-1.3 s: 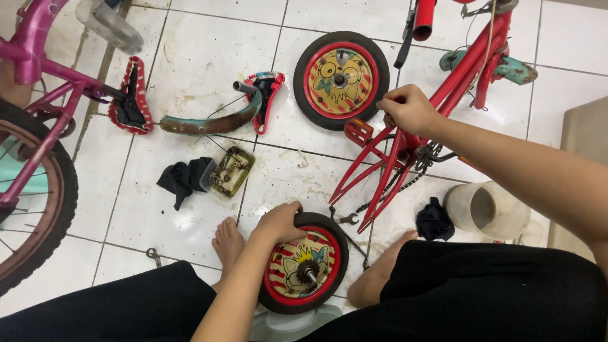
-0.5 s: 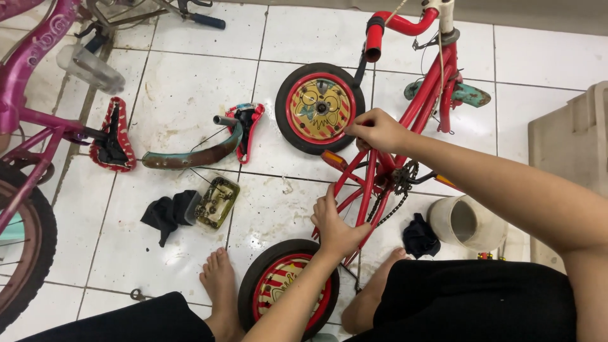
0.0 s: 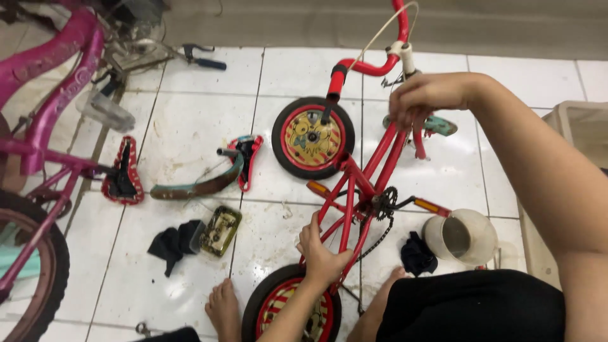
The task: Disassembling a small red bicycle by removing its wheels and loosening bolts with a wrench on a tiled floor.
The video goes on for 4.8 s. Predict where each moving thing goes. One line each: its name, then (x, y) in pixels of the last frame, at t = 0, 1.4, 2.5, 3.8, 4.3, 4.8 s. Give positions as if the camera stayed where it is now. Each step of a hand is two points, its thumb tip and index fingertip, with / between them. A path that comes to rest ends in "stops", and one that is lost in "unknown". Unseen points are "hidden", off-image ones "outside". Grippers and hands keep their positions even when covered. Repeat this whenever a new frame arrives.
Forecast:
small red bicycle frame: (375, 171) (391, 180) (412, 206) (416, 193) (370, 212) (369, 205)
left hand: (349, 250)/(317, 214) (330, 261)/(311, 212) (326, 275)/(334, 284) (321, 284)/(336, 298) (299, 270)/(328, 281) (283, 263)/(323, 274)
right hand: (403, 111)/(397, 121) (422, 60)/(448, 27) (420, 94)/(434, 55) (370, 130)/(381, 122) (255, 84)/(234, 81) outside

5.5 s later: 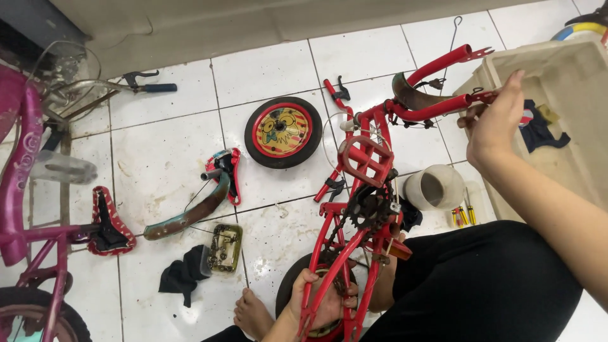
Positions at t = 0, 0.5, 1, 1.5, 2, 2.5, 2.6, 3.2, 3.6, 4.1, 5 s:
small red bicycle frame: (371, 188) (364, 184) (361, 181) (358, 181) (325, 176) (335, 177) (338, 175) (340, 177) (335, 171) (337, 172) (329, 167)
left hand: (314, 266)/(354, 259) (309, 269)/(351, 259) (312, 265)/(350, 255) (290, 248)/(332, 254) (268, 245)/(297, 250) (277, 226)/(310, 232) (279, 223)/(308, 228) (289, 219)/(297, 227) (282, 204)/(287, 217) (285, 202)/(284, 209) (289, 210)/(289, 202)
right hand: (526, 76)/(495, 90) (428, 100)/(431, 100) (431, 72)/(420, 85) (428, 67)/(424, 79) (410, 73)/(412, 80) (416, 63)/(414, 81) (420, 58)/(415, 78) (413, 72)/(413, 92) (413, 77)/(413, 95) (407, 91)/(411, 89) (423, 198)/(417, 167)

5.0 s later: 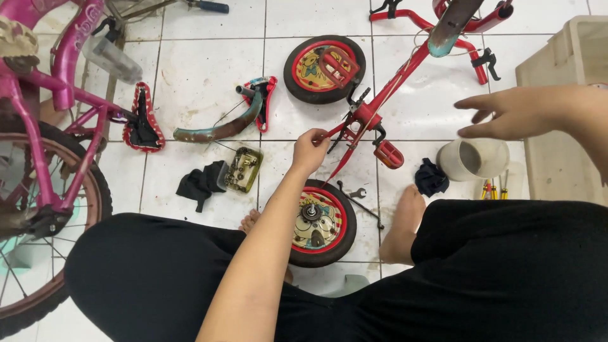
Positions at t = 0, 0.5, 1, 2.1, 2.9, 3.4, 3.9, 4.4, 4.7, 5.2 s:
small red bicycle frame: (374, 106) (366, 109) (366, 103) (376, 118) (374, 116) (368, 104) (366, 122) (361, 108) (370, 107) (372, 103)
small cartoon wheel with sprocket: (313, 222) (313, 222) (313, 222) (313, 222) (313, 222) (313, 222) (302, 232) stops
left hand: (326, 142)/(327, 136) (340, 128)/(330, 116) (338, 137)/(329, 122) (354, 139)/(354, 121) (354, 130)/(349, 124) (323, 139)/(312, 130) (285, 200)/(273, 192) (287, 202)/(270, 209) (287, 205)/(270, 211) (283, 207)/(269, 214)
right hand: (466, 134)/(467, 110) (387, 122)/(379, 97) (357, 78)/(350, 79) (369, 96)/(367, 97) (368, 95)/(370, 93) (367, 93)/(376, 99) (351, 165)/(339, 154) (322, 162)/(315, 160) (313, 147)/(311, 137) (307, 154)/(313, 142)

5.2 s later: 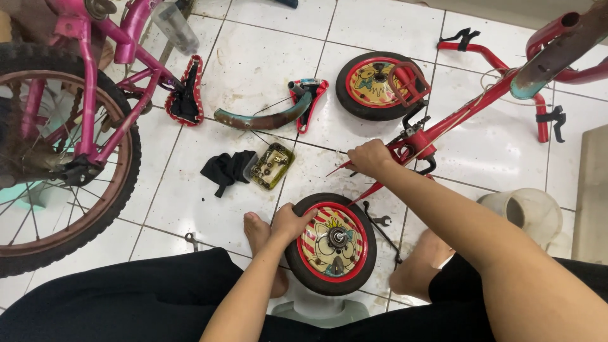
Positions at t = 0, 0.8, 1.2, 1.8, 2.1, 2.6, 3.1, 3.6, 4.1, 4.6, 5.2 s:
small red bicycle frame: (430, 135) (452, 128) (469, 121) (474, 113) (468, 117) (473, 120) (478, 122) (478, 122) (473, 127) (474, 128) (477, 131)
small cartoon wheel with sprocket: (331, 243) (320, 227) (340, 196) (353, 190) (359, 179) (366, 178) (369, 178) (350, 187) (371, 188) (376, 184) (362, 213)
left hand: (317, 211)/(298, 215) (321, 207)/(305, 197) (342, 204)/(333, 187) (375, 205)/(362, 170) (372, 187)/(362, 153) (374, 185)/(364, 154) (368, 190)/(367, 162) (332, 197)/(335, 181) (382, 203)/(376, 185) (384, 203)/(374, 186) (359, 225)/(344, 208)
right hand: (350, 167)/(359, 157) (359, 164)/(375, 157) (371, 157)/(387, 153) (379, 157)/(389, 154) (377, 146)/(390, 153) (388, 150)/(394, 152) (395, 154)/(400, 154) (405, 158)/(400, 155) (394, 156)/(397, 161) (401, 159)/(403, 162) (397, 158)/(403, 160)

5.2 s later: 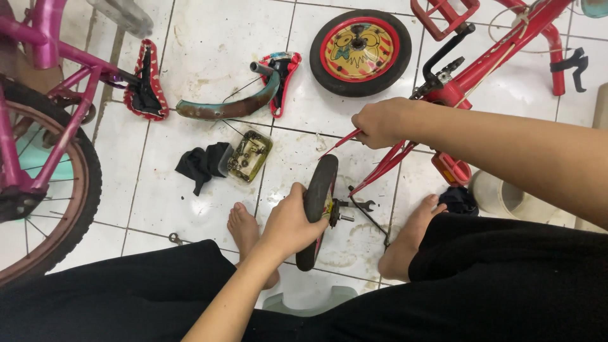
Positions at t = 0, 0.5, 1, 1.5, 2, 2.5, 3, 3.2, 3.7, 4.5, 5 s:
small red bicycle frame: (458, 88) (461, 86) (464, 84) (468, 78) (472, 84) (462, 82) (461, 89) (456, 88) (460, 85) (453, 87) (453, 90)
small cartoon wheel with sprocket: (318, 212) (322, 213) (312, 201) (305, 208) (290, 211) (330, 186) (344, 180) (349, 180) (357, 172) (342, 173) (348, 183)
left hand: (323, 220)/(307, 200) (320, 208)/(293, 212) (304, 199)/(282, 211) (290, 203)/(270, 217) (272, 208)/(262, 219) (317, 190)/(311, 204) (343, 222)/(313, 235) (337, 214)/(333, 181) (354, 187)/(338, 172) (350, 143)/(351, 135) (356, 149)/(363, 136)
right hand: (365, 132)/(374, 133) (365, 135)/(369, 133) (367, 130)/(369, 126) (372, 126)/(371, 123) (376, 132)/(374, 128) (373, 129)/(376, 129) (372, 139)/(377, 135) (364, 133)/(373, 134) (375, 140)/(369, 132) (381, 135)/(365, 129) (378, 136)/(370, 133)

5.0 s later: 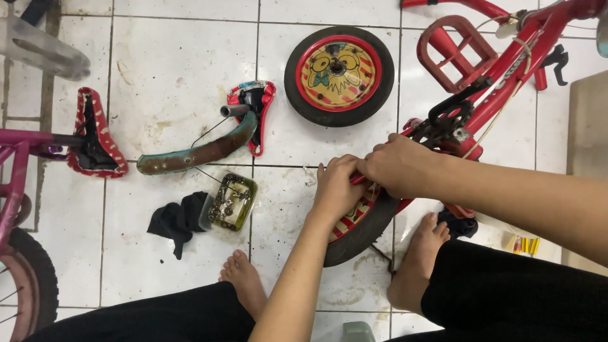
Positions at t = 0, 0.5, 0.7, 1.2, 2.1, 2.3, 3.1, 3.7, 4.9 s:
small red bicycle frame: (467, 125) (471, 118) (467, 123) (462, 126) (464, 126) (464, 125) (457, 133) (468, 125) (468, 131)
small cartoon wheel with sprocket: (355, 217) (356, 212) (355, 211) (347, 213) (353, 214) (345, 212) (316, 266) (338, 289) (338, 289)
left hand: (363, 186)/(369, 171) (372, 183)/(367, 177) (366, 188)/(363, 177) (339, 205)/(309, 194) (376, 282)/(351, 217) (333, 265)/(345, 223) (292, 306)/(318, 263) (362, 240)/(355, 200) (363, 243)/(361, 227)
right hand: (390, 175)/(380, 171) (408, 141)/(389, 135) (390, 161)/(388, 159) (380, 178)/(379, 169) (378, 179)/(380, 169) (377, 179)/(382, 169) (374, 188)/(373, 179) (383, 183)/(378, 172) (376, 188)/(381, 177)

